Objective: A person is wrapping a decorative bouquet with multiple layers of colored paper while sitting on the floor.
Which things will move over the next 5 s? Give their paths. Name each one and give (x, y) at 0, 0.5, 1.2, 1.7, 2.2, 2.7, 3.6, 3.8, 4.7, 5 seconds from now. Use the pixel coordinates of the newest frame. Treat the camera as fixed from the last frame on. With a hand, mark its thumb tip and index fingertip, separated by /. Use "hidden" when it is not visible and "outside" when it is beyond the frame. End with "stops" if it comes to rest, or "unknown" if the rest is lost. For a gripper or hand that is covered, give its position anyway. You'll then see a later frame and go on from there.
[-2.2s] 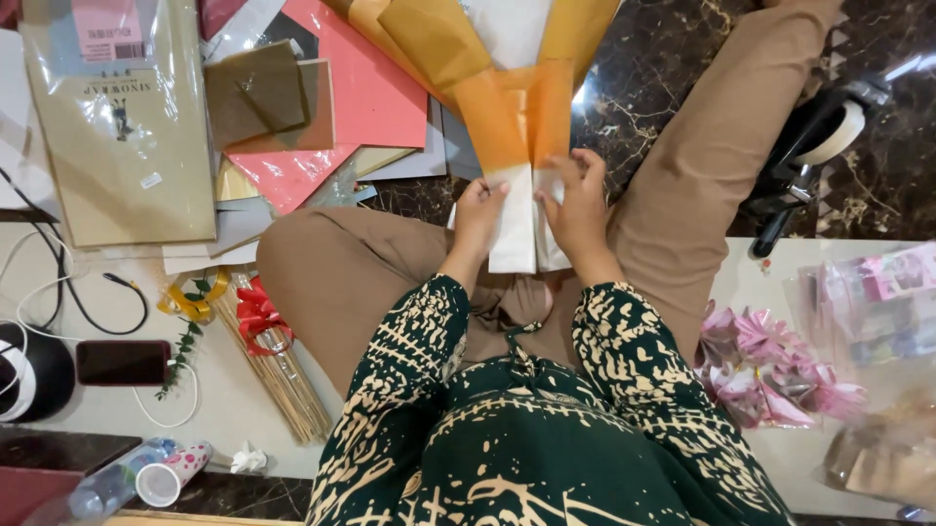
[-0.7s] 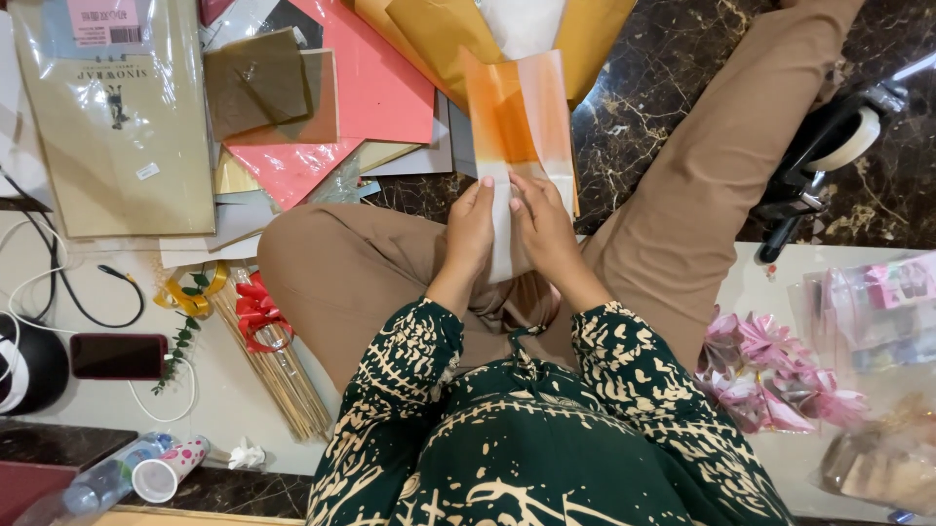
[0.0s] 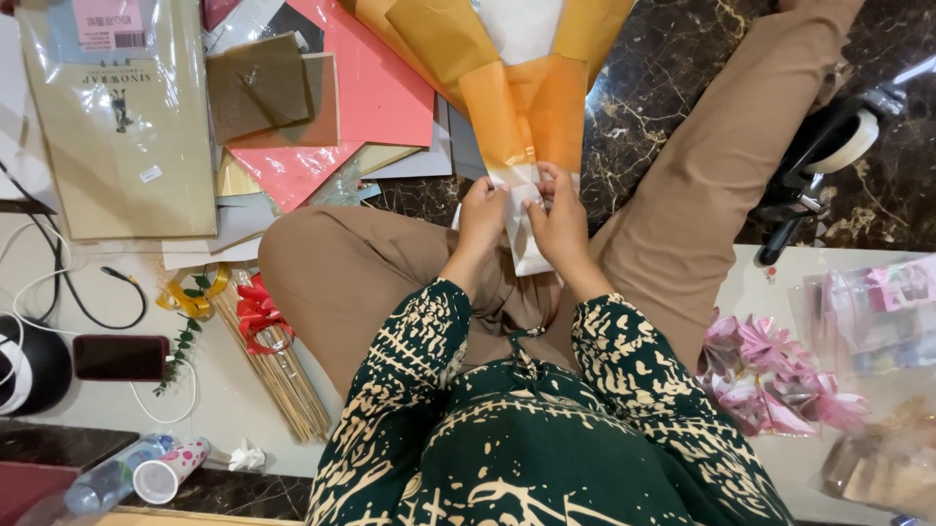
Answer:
orange and white wrapping paper sheet: (522, 167) (536, 165) (541, 168) (541, 169) (544, 166) (540, 166) (535, 165) (538, 165) (561, 160) (535, 163)
left hand: (506, 188)/(508, 183) (525, 188)/(506, 180) (529, 197)/(508, 168) (538, 211)/(539, 195) (540, 214)/(542, 188) (531, 209)/(528, 164) (526, 193)/(523, 145) (530, 194)/(528, 149) (530, 202)/(531, 164) (529, 203)/(531, 162)
right hand: (526, 206)/(543, 166) (530, 200)/(541, 180) (538, 181)/(539, 175) (543, 178)/(540, 179) (540, 173)/(541, 171) (537, 205)/(549, 193) (536, 243)/(546, 229) (535, 244)/(545, 228) (594, 179)/(617, 169) (549, 184)/(561, 174)

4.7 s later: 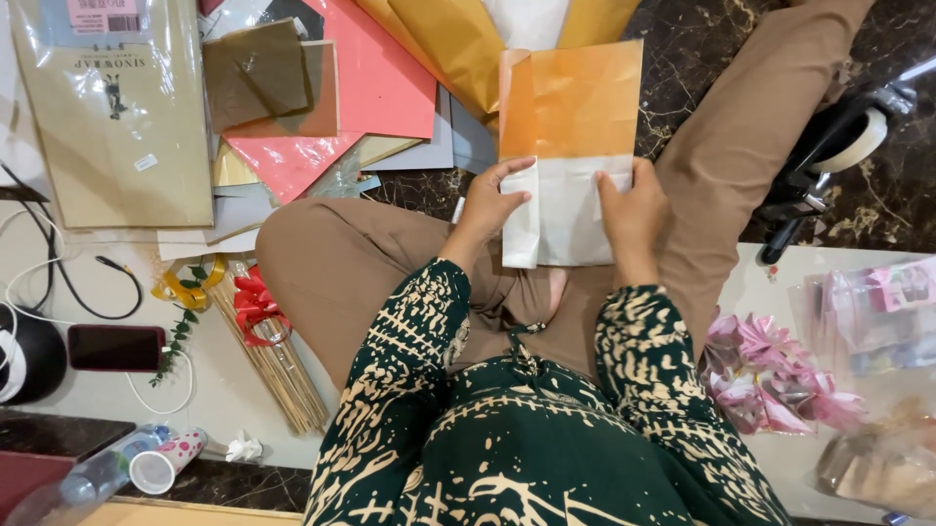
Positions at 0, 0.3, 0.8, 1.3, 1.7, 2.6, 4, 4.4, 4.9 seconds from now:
orange and white wrapping paper sheet: (565, 156) (538, 160) (551, 157) (535, 161) (526, 162) (531, 158) (478, 144) stops
left hand: (532, 199)/(534, 160) (532, 200)/(534, 159) (528, 200)/(539, 172) (528, 201)/(536, 166) (533, 198)/(534, 168) (529, 196)/(540, 166) (494, 167)/(480, 133) (494, 169)/(482, 132) (489, 172)/(478, 136)
right hand: (598, 177)/(621, 167) (552, 181)/(565, 171) (578, 173)/(585, 169) (548, 192)/(563, 182) (529, 193)/(536, 178) (550, 190)/(552, 163) (565, 183)/(568, 192) (539, 205)/(566, 170) (551, 206)/(562, 189)

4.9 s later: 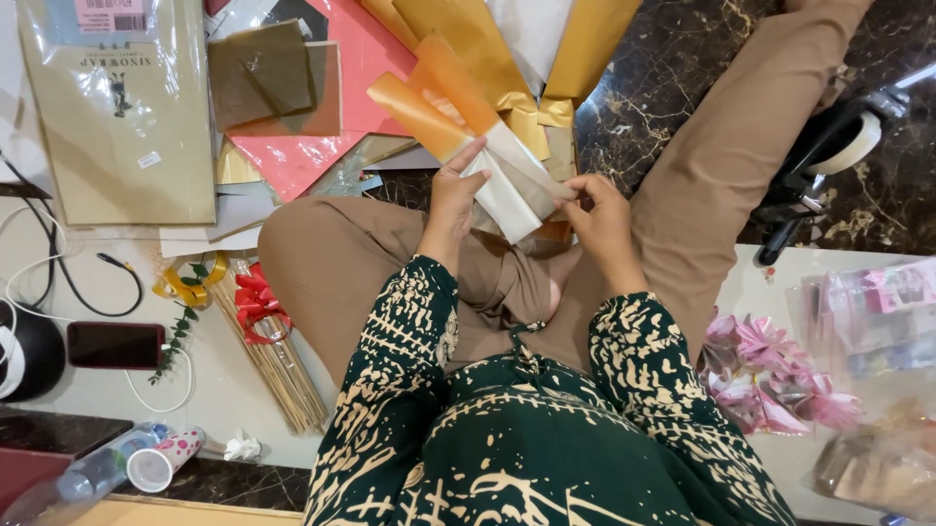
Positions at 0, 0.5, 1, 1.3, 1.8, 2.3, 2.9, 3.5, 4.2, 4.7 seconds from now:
orange and white wrapping paper sheet: (480, 142) (480, 144) (538, 165) (547, 165) (550, 166) (557, 165) (552, 167) (547, 169) (547, 174) (546, 183)
left hand: (490, 172)/(480, 136) (488, 173)/(476, 138) (527, 208)/(550, 177) (533, 210)/(541, 187) (543, 197)/(546, 182) (538, 194)/(517, 177) (529, 200)/(535, 187) (539, 193)/(520, 182) (541, 200)/(549, 184) (540, 208)/(543, 204)
right hand: (553, 206)/(563, 188) (553, 223)/(562, 218) (561, 190)/(567, 160) (573, 177)/(572, 173) (564, 178)/(567, 171) (573, 179)/(609, 154) (554, 188)/(567, 174) (574, 184)/(596, 162) (565, 185)/(564, 166) (559, 200)/(556, 206)

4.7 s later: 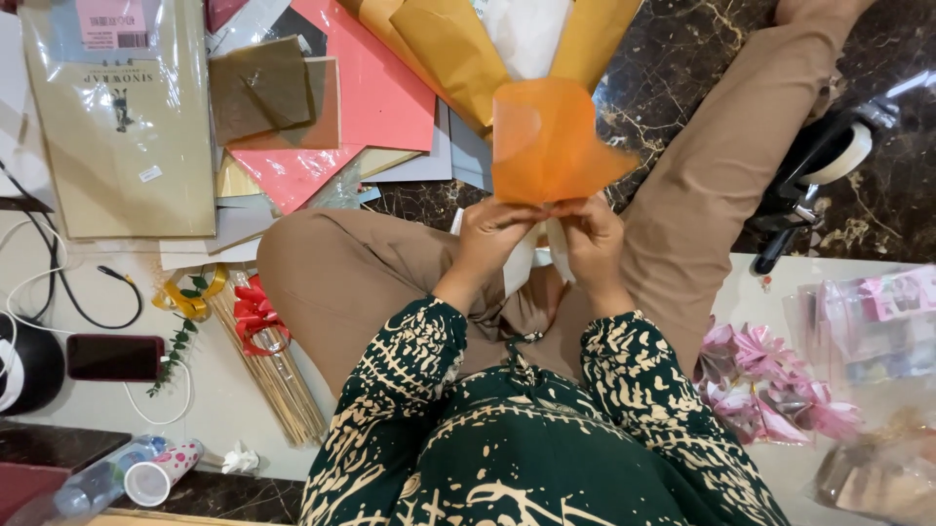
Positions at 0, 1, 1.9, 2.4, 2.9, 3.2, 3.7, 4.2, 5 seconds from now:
orange and white wrapping paper sheet: (544, 193) (539, 192) (516, 175) (466, 161) (461, 162) (456, 155) (476, 159) (547, 209) (539, 214)
left hand: (538, 217)/(541, 213) (530, 215)/(537, 207) (523, 196)/(518, 180) (474, 165)/(455, 157) (465, 162)/(447, 156) (466, 160)/(443, 151) (494, 174)/(474, 158) (542, 239)/(542, 236) (549, 237)/(542, 205)
right hand: (557, 209)/(554, 215) (549, 203)/(587, 173) (539, 216)/(549, 182) (525, 257)/(549, 193) (557, 209)/(578, 205) (568, 223)/(576, 182) (552, 222)/(555, 232) (548, 244)/(564, 202) (552, 224)/(557, 205)

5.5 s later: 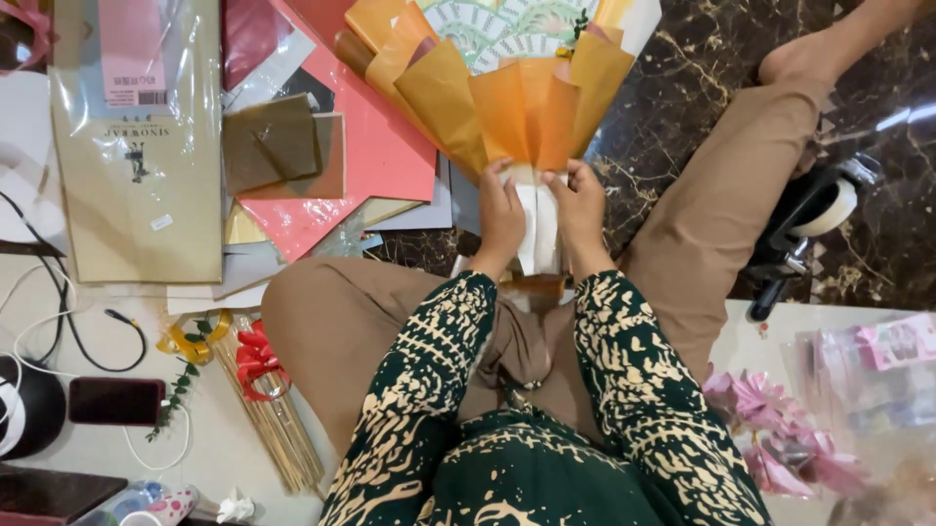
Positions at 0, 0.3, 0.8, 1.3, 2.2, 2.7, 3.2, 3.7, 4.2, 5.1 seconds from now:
bouquet wrapped in gold paper: (515, 80) (515, 80) (515, 80) (515, 80) (515, 80) (515, 80) (515, 80) (515, 80) (516, 96) (521, 103)
left hand: (510, 179)/(509, 159) (512, 180)/(506, 164) (510, 187)/(499, 171) (512, 180)/(502, 165) (537, 196)/(550, 165) (537, 204)/(552, 168) (549, 200)/(551, 165) (557, 210)/(545, 163) (559, 213)/(546, 163) (540, 205)/(550, 173)
right hand: (543, 174)/(556, 162) (552, 179)/(566, 174) (552, 185)/(550, 177) (550, 190)/(556, 168) (546, 187)/(547, 165) (559, 191)/(565, 160) (528, 266)/(549, 254) (545, 256)/(549, 274) (548, 252)/(566, 236) (528, 241)/(554, 227)

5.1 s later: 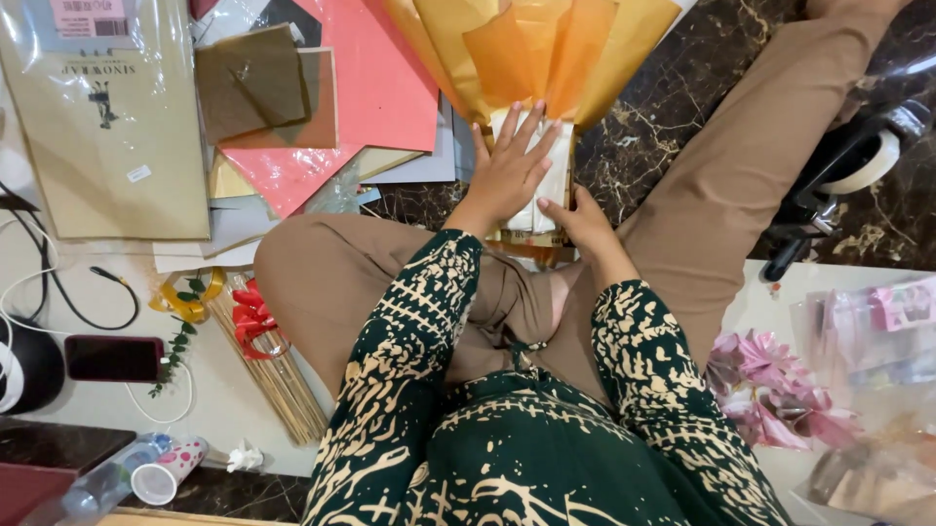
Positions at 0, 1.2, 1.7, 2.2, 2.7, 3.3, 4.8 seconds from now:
bouquet wrapped in gold paper: (532, 41) (538, 21) (544, 29) (547, 29) (542, 28) stops
left hand: (547, 161)/(559, 125) (519, 145)/(510, 102) (534, 150)/(553, 128) (538, 149)/(554, 127) (538, 158)/(552, 130) (544, 161)/(543, 141) (484, 128)/(485, 133)
right hand: (533, 200)/(560, 186) (554, 153)/(564, 117) (552, 159)/(567, 129) (551, 165)/(565, 137) (550, 166)/(564, 136) (551, 140)/(551, 120) (512, 145)/(517, 127)

